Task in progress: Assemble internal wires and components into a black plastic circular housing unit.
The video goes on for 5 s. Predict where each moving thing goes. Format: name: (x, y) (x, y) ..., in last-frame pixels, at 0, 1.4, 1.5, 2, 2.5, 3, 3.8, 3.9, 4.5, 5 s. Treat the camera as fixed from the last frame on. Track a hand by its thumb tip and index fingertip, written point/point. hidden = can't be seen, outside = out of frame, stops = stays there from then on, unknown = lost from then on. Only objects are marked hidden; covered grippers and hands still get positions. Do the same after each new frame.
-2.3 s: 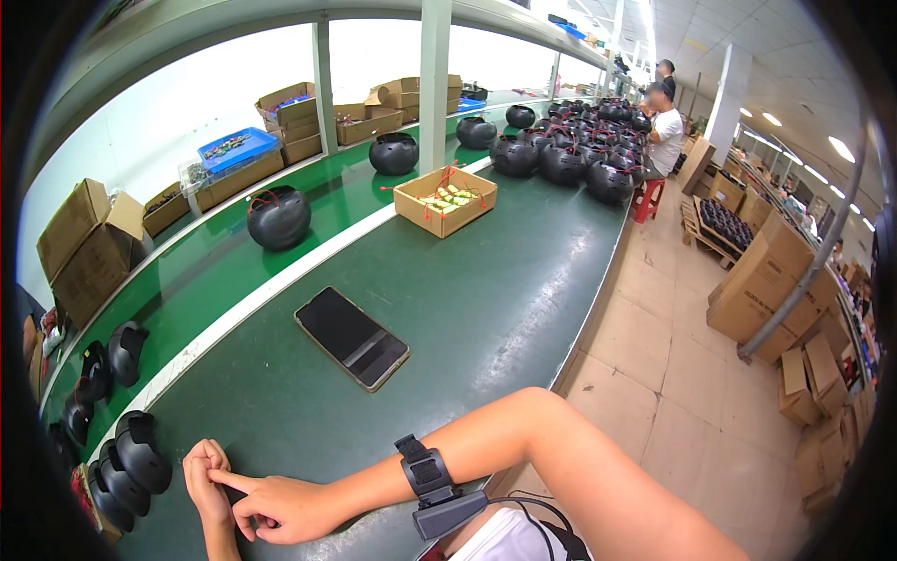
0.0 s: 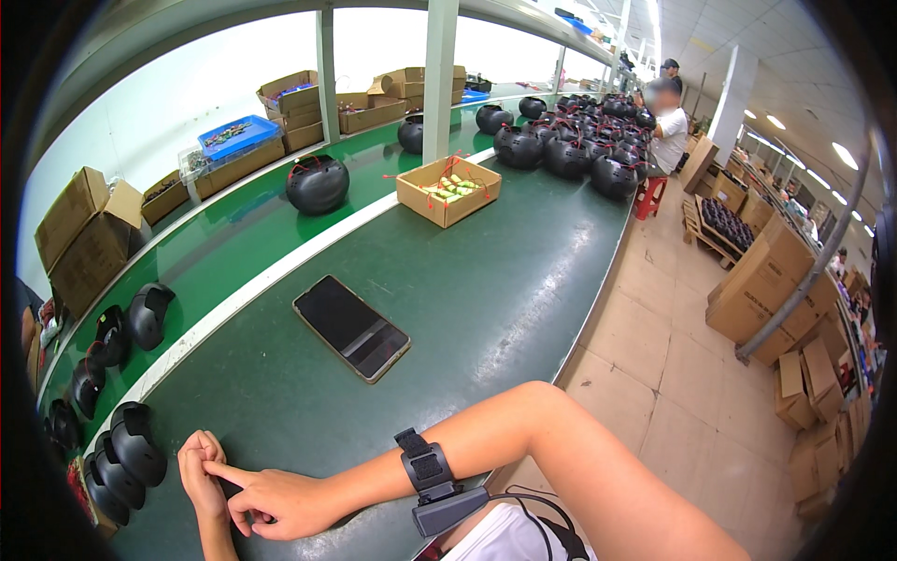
black housing half with red wires: (111, 337) (111, 337) (111, 337) (111, 337) (142, 308) (233, 459) (223, 464) (222, 463) (230, 468) (235, 461)
left hand: (204, 447)/(208, 461) (222, 442)/(237, 447) (223, 440)/(235, 443) (211, 420)/(226, 439) (214, 415)/(230, 429) (201, 430)/(211, 398) (241, 467)/(212, 402) (221, 455)/(209, 401) (221, 459)/(237, 438) (228, 462)/(243, 433)

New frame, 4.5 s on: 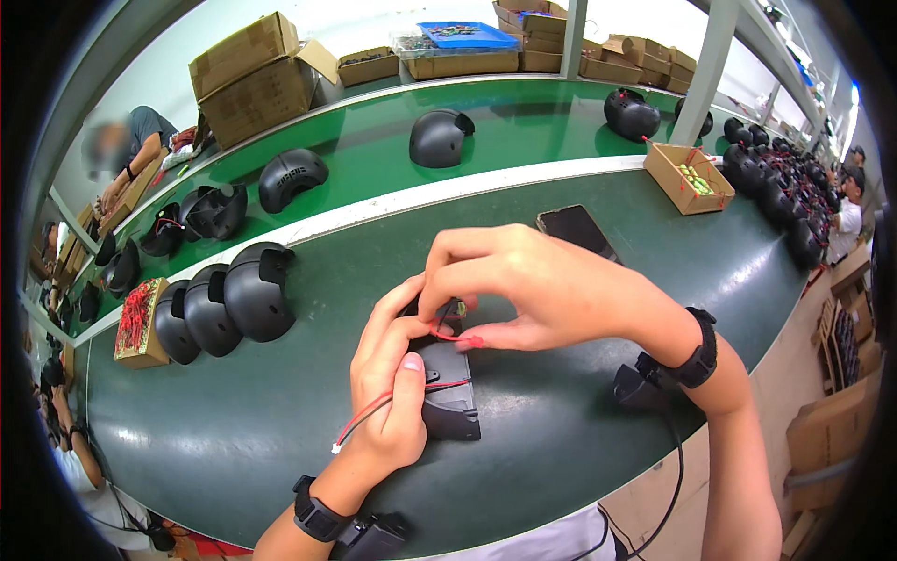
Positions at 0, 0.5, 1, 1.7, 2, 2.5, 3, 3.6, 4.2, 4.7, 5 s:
black housing half with red wires: (444, 376) (456, 368) (459, 366) (425, 355) (375, 361) (347, 366) (384, 388) (424, 400) (397, 390) (359, 328) (469, 70)
plain black housing half: (440, 137) (440, 137) (440, 137) (440, 137) (492, 136) (451, 135) (332, 363) (371, 362) (417, 390) (401, 327) (505, 67)
left hand: (420, 357)/(441, 336) (424, 362)/(455, 333) (423, 357)/(457, 320) (403, 352)/(432, 320) (345, 355)/(380, 323) (324, 364)/(364, 329) (359, 387)/(398, 346) (371, 401)/(411, 358) (370, 401)/(343, 337) (303, 375)/(311, 310) (363, 359)/(348, 320)
right hand: (465, 327)/(456, 311) (462, 304)/(458, 288) (467, 317)/(449, 275) (461, 307)/(431, 262) (506, 127)/(465, 113) (469, 136)/(493, 116) (457, 345)/(433, 299) (468, 363)/(422, 301) (507, 446)/(412, 275) (487, 378)/(423, 229) (519, 104)/(558, 81)

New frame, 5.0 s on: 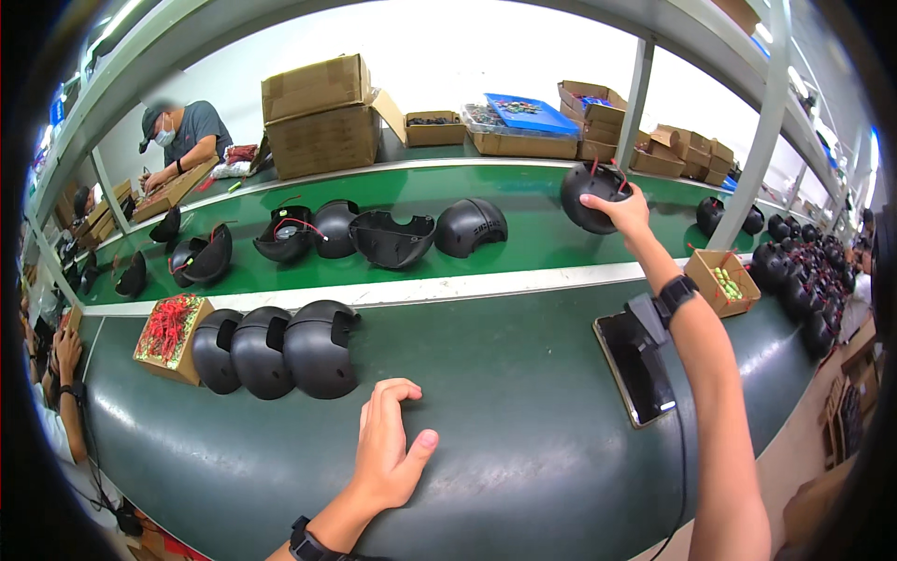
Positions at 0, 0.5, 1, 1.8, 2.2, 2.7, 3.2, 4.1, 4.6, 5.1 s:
black housing half with red wires: (579, 195) (571, 228) stops
plain black housing half: (610, 199) (601, 226) stops
black housing half with grille: (471, 226) (471, 226) (482, 231) (416, 394) (373, 358) (373, 352) (375, 349) (387, 343) stops
black housing half with grille: (392, 240) (392, 240) (392, 240) (392, 240) (429, 241) (489, 316) (469, 334) stops
black housing half with red wires: (285, 236) (285, 236) (285, 236) (285, 236) (285, 236) (285, 236) (285, 236) (345, 232) (301, 474) (470, 459)
left hand: (434, 434)/(414, 392) (446, 429)/(419, 394) (449, 432)/(431, 403) (472, 449)/(476, 397) (390, 397)/(395, 349) (387, 402)/(389, 351) (397, 407)/(398, 363) (403, 398)/(400, 365) (423, 476)/(393, 419) (477, 512)/(476, 466)
right hand: (583, 204)/(617, 182) (600, 206)/(652, 190) (463, 202)/(474, 187) (465, 262)/(438, 229) (454, 255)/(447, 215) (493, 247)/(514, 284) (437, 229)/(440, 208) (376, 208)/(386, 217) (457, 386)/(462, 402) (525, 480)/(530, 468)

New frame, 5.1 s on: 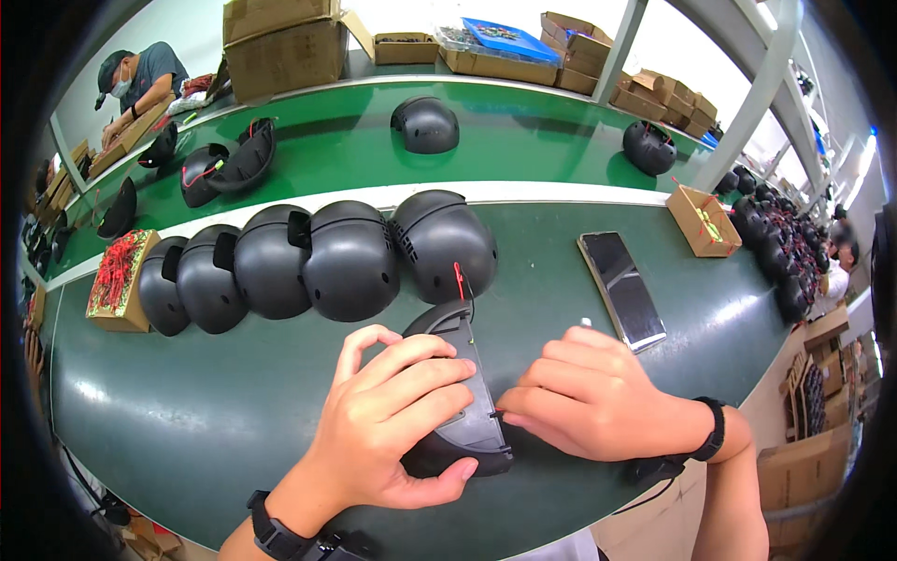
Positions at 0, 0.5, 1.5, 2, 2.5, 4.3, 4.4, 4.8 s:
black housing half with red wires: (455, 393) (442, 393) (442, 407) (449, 422) (446, 421) (420, 408) (427, 409) (413, 428)
plain black housing half: (426, 125) (426, 125) (426, 125) (426, 125) (426, 125) (503, 133) (511, 131) (532, 156)
left hand: (467, 459)/(463, 401) (464, 452)/(455, 411) (446, 421)/(476, 387) (457, 439)/(500, 388) (450, 429)/(485, 377) (414, 407)/(451, 364) (414, 407)/(451, 366) (415, 407)/(454, 355)
right hand: (519, 417)/(526, 402) (501, 403)/(512, 399) (523, 372)/(539, 372) (528, 387)/(523, 358) (506, 370)/(494, 336) (498, 121)/(527, 107) (499, 128)/(529, 113) (582, 187)/(562, 126)

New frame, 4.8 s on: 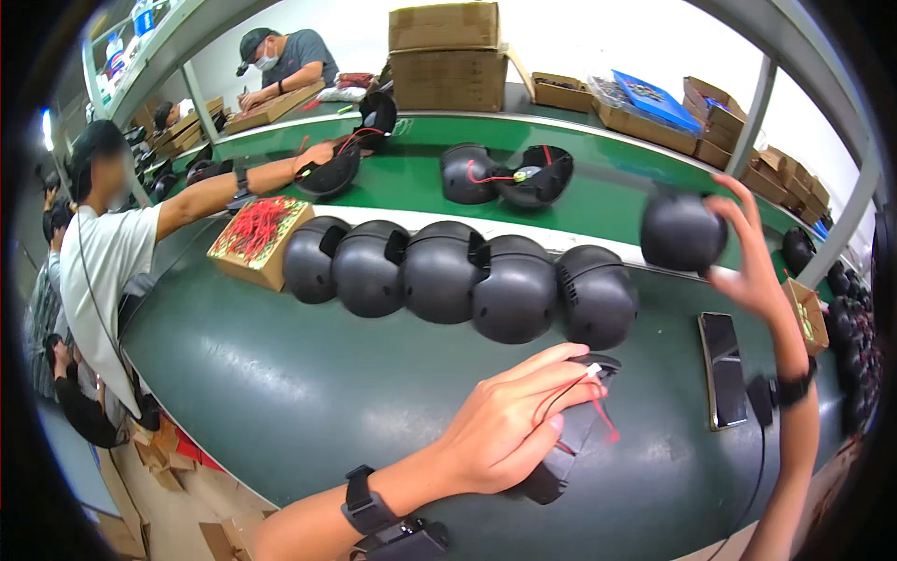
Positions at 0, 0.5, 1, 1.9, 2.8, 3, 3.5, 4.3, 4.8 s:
black housing half with red wires: (565, 432) (580, 441) (574, 451) (570, 450) (566, 443) (564, 454) (567, 451) (579, 462) (578, 464)
plain black housing half: (683, 231) (651, 453) (643, 465) (639, 464) (640, 469) (634, 473) (629, 473) (634, 480) (634, 492)
left hand: (551, 422)/(594, 388) (569, 421)/(612, 389) (571, 449)/(615, 422) (569, 461)/(614, 427) (586, 472)/(607, 377) (600, 490)/(637, 417) (589, 454)/(602, 392) (619, 457)/(613, 396) (599, 473)/(618, 400)
right hand: (717, 270)/(713, 212) (636, 516)/(692, 402) (613, 527)/(663, 396) (628, 526)/(643, 378) (631, 538)/(654, 400) (613, 542)/(652, 400) (616, 540)/(655, 395) (618, 547)/(655, 387) (631, 528)/(639, 377)

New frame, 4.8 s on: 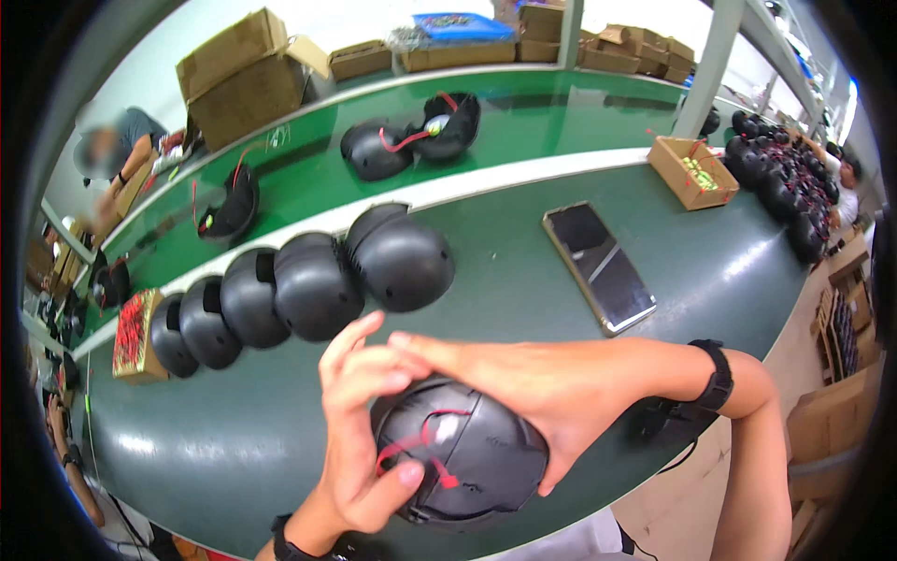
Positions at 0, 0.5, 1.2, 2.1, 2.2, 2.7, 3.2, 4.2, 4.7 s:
black housing half with red wires: (421, 446) (529, 69) (538, 98) stops
plain black housing half: (500, 456) (568, 73) (563, 98) stops
black housing half with red wires: (446, 128) (446, 128) (446, 128) (406, 425) (410, 424) (383, 419) (392, 426) (404, 429) (408, 433)
left hand: (419, 460)/(399, 379) (384, 467)/(366, 411) (400, 454)/(382, 425) (434, 472)/(407, 428) (436, 476)/(412, 431) (424, 483)/(405, 426) (403, 453)/(408, 437) (403, 462)/(432, 412) (389, 457)/(422, 412)
right hand: (536, 485)/(411, 346) (539, 103)/(576, 63) (548, 99)/(562, 67) (415, 392)/(401, 402) (429, 396)/(412, 406) (481, 439)/(455, 435) (447, 423)/(369, 301) (455, 409)/(388, 328) (445, 403)/(398, 359)

